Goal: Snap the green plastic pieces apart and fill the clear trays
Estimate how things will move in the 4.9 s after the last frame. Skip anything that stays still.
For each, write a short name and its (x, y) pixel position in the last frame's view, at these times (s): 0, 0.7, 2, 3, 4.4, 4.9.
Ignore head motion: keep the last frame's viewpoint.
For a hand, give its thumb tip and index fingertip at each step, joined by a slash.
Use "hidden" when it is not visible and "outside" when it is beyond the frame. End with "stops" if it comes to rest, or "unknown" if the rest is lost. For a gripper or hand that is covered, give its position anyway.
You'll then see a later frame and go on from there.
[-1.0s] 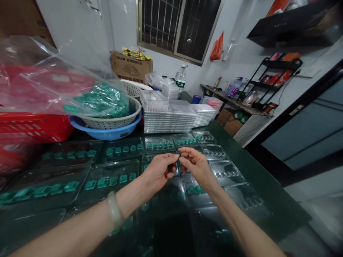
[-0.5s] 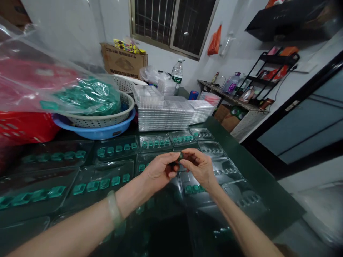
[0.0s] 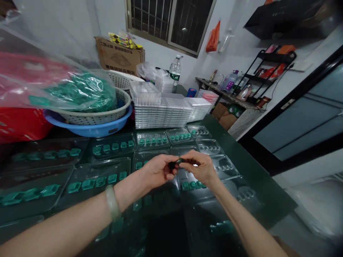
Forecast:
small green plastic piece: (179, 162) (200, 131) (193, 132) (193, 132) hidden hidden
small green plastic piece: (171, 166) (155, 161) (164, 160) (184, 160) (204, 131) hidden
cluster of green plastic pieces: hidden hidden hidden hidden (145, 234) (145, 246)
left hand: (180, 159)/(180, 161) (157, 167)/(164, 158) (162, 160)/(168, 151) (182, 161)/(191, 160) (153, 172)/(157, 168) outside
right hand: (181, 166)/(180, 161) (200, 128)/(201, 129) (170, 158)/(169, 149) (190, 159)/(189, 154) (203, 129)/(206, 127) (192, 213)/(187, 204)

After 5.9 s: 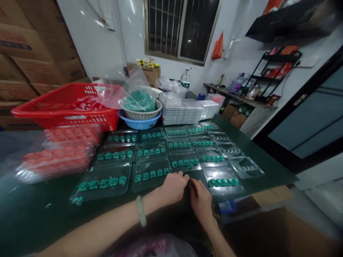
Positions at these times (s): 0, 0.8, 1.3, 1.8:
cluster of green plastic pieces: (181, 165) (178, 142) (177, 137) (224, 140)
left hand: (186, 188)/(188, 186) (180, 135)/(184, 138) (180, 131)/(183, 136) (225, 136)/(223, 144)
right hand: (193, 187)/(189, 180) (191, 189)/(190, 181) (194, 173)/(192, 168) (227, 146)/(220, 142)

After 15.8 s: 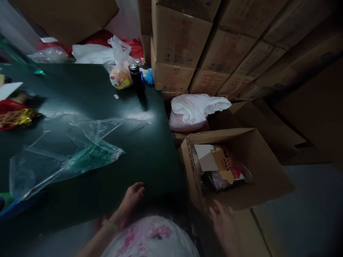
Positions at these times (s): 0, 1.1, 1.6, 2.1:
cardboard box with a blue bag inside: (244, 234) (244, 234) outside outside
left hand: (147, 187)/(145, 185) (152, 184)/(151, 182) (144, 208)/(141, 199) unknown
right hand: (212, 209)/(213, 202) (234, 228)/(232, 214) outside outside

